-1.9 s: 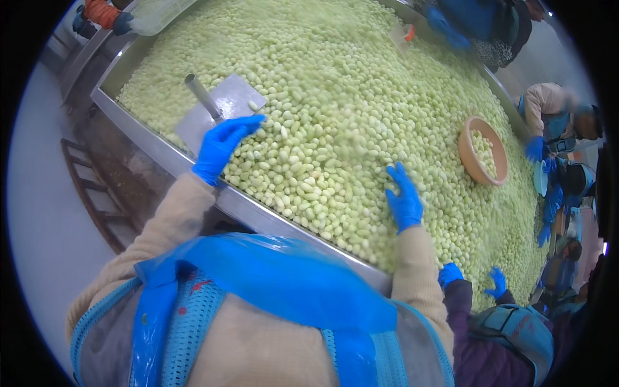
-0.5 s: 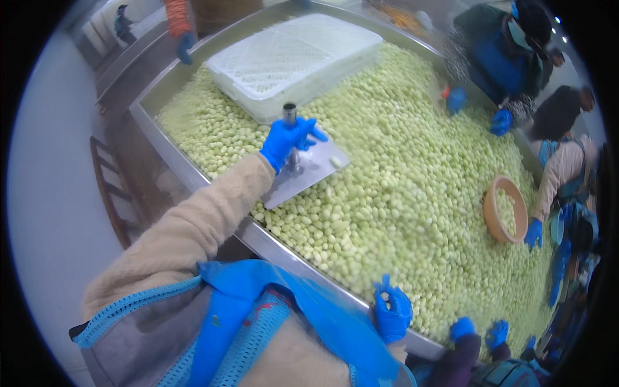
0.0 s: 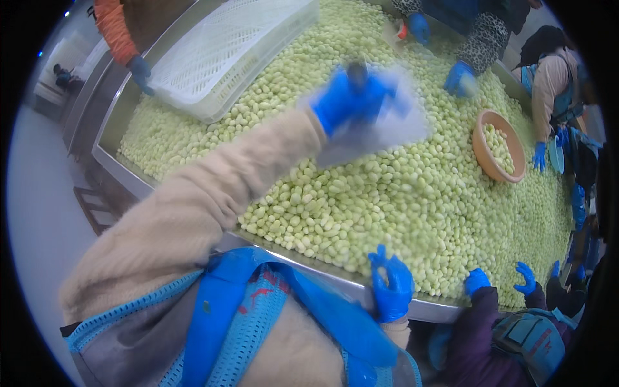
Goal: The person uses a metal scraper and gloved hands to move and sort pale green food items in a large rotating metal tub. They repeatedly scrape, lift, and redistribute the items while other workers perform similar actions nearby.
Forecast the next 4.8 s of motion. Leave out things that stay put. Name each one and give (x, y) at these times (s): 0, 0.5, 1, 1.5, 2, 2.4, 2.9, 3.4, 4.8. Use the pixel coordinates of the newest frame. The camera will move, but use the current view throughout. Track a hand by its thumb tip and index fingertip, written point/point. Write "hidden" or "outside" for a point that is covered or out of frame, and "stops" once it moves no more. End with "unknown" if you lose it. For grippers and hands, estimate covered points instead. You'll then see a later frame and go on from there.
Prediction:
metal scraper with tube handle: (366, 116) (261, 146) (238, 174) (208, 116) (222, 114) (174, 27) (237, 81) (161, 6) (197, 56)
left hand: (392, 93)/(387, 107) (283, 128)/(282, 135) (256, 157)/(262, 159) (205, 67)/(211, 77) (234, 90)/(242, 89) (169, 10)/(176, 5) (254, 71)/(260, 65) outside (195, 41)/(201, 41)
right hand: (378, 264)/(379, 256) (389, 260)/(391, 246) (509, 156)/(524, 136) (408, 254)/(410, 233) (326, 255)/(328, 231) (334, 255)/(334, 237) (337, 260)/(339, 244) (329, 258)/(330, 241) (341, 263)/(347, 252)

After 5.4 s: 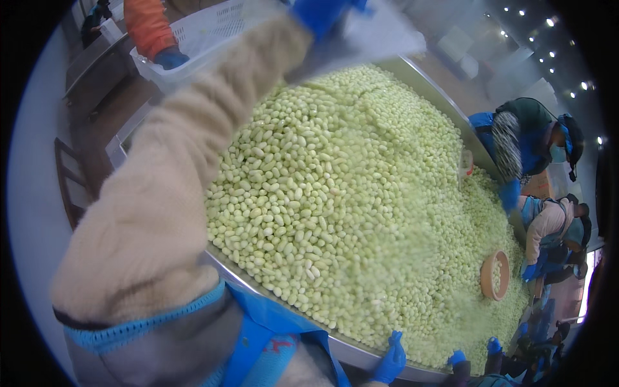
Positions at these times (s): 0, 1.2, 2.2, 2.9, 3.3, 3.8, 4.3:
metal scraper with tube handle: (353, 37) hidden hidden (373, 143) (378, 137) (382, 132) (394, 38)
right hand: (394, 349)/(396, 340) (392, 351)/(394, 345) (384, 355)/(386, 345) (383, 358)/(389, 344) (382, 359)/(386, 346) (381, 363)/(384, 351) (384, 359)/(386, 345)

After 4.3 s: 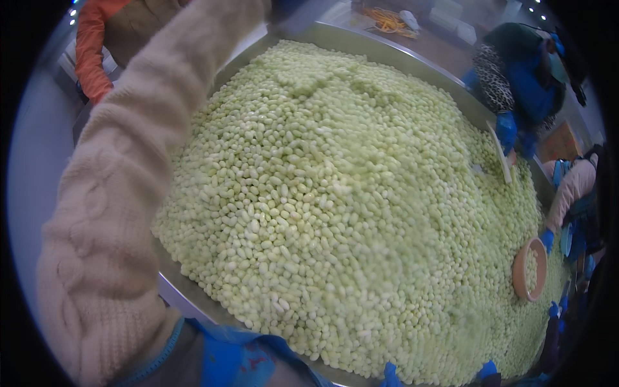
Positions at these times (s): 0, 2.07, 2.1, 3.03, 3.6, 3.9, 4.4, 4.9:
metal scraper with tube handle: (300, 14) hidden hidden (345, 20) (336, 131) (334, 30) (325, 92) (307, 51)
left hand: outside outside outside outside (351, 102)/(350, 103) outside (336, 68)/(335, 71) (311, 22)/(314, 24)
right hand: (388, 385)/(391, 370) outside/(383, 376) outside/(384, 375) (381, 385)/(383, 372) (383, 386)/(386, 373) (386, 383)/(387, 369) outside/(383, 384) outside/(387, 381)

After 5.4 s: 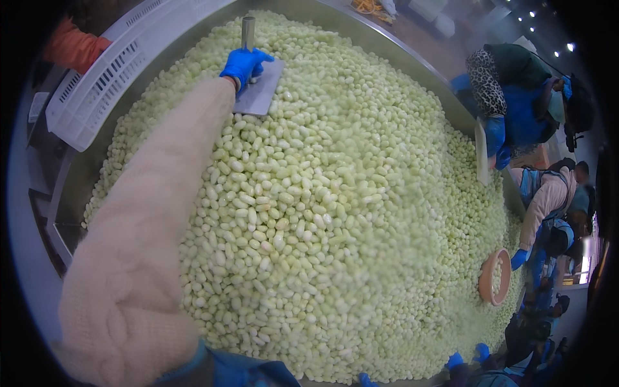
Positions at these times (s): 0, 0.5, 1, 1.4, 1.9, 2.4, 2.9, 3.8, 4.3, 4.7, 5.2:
metal scraper with tube handle: (253, 83) (365, 55) (323, 125) (341, 186) (306, 233) (299, 264) (306, 315) stops
left hand: (269, 52)/(271, 55) (392, 16)/(397, 20) (349, 96)/(351, 99) (364, 146)/(370, 149) (330, 210)/(334, 211) (314, 254)/(314, 250) (320, 303)/(340, 275) (327, 321)/(324, 300) (285, 386)/(276, 355) unknown
right hand: outside/(366, 379) outside/(363, 381) (364, 384)/(361, 374) (362, 378)/(361, 369) (362, 368)/(364, 359) (339, 374)/(344, 366) (344, 376)/(347, 364) (379, 375)/(378, 363) (401, 337)/(404, 325) (418, 325)/(414, 322) (451, 325)/(451, 321)

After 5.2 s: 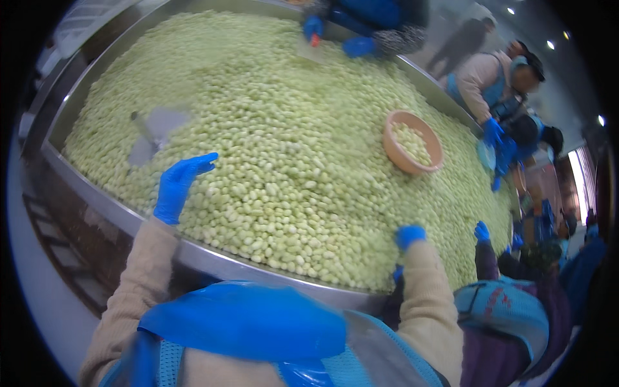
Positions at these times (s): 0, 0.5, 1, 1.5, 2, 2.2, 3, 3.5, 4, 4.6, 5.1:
metal scraper with tube handle: (157, 134) (157, 134) (157, 134) (157, 134) (157, 134) (157, 134) (157, 134) (160, 127) (311, 115) (315, 102) (271, 142)
left hand: (198, 164)/(209, 157) (221, 172)/(233, 167) (227, 159)/(240, 153) (242, 133)/(264, 129) (214, 126)/(236, 117) (215, 125)/(237, 115) (175, 127)/(187, 116) (158, 108)/(165, 113) (336, 85)/(337, 102) (345, 86)/(336, 96) (297, 130)/(296, 139)
right hand: (394, 235)/(395, 232) (286, 255)/(273, 238) (396, 237)/(395, 226) (299, 165)/(311, 142) (362, 232)/(358, 219) (398, 244)/(398, 224) (289, 213)/(291, 183) (337, 271)/(336, 247) (334, 275)/(330, 254) (331, 274)/(328, 256) (337, 277)/(334, 260)

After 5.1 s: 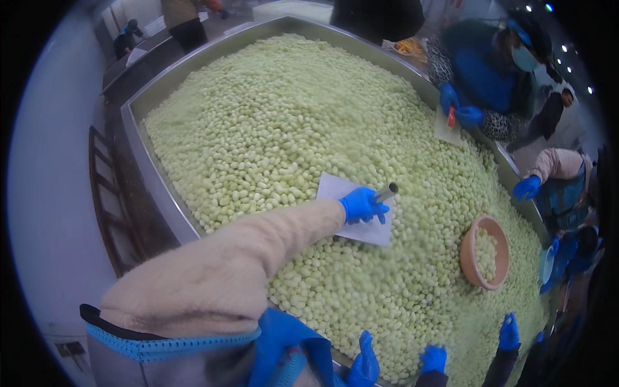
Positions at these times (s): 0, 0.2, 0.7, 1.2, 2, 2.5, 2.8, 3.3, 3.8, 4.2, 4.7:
metal scraper with tube handle: (356, 210) (337, 161) (274, 211) (212, 153) (221, 148) stops
left hand: (386, 209)/(381, 217) (363, 159)/(362, 159) (294, 208)/(297, 214) (228, 135)/(224, 128) (307, 199)/(318, 189) (326, 189)/(352, 182) (311, 194)/(328, 188) (325, 314)/(346, 296) (274, 230)/(279, 205) (290, 274)/(302, 241) (309, 267)/(323, 248)
right hand: (361, 358)/(367, 342) (361, 357)/(363, 343) (366, 351)/(371, 335) (362, 349)/(365, 338) (335, 299)/(329, 288) (317, 278)/(326, 253) (312, 263)/(319, 238) (372, 297)/(364, 286) (367, 295)/(370, 269) (320, 261)/(316, 241) (404, 292)/(405, 268)

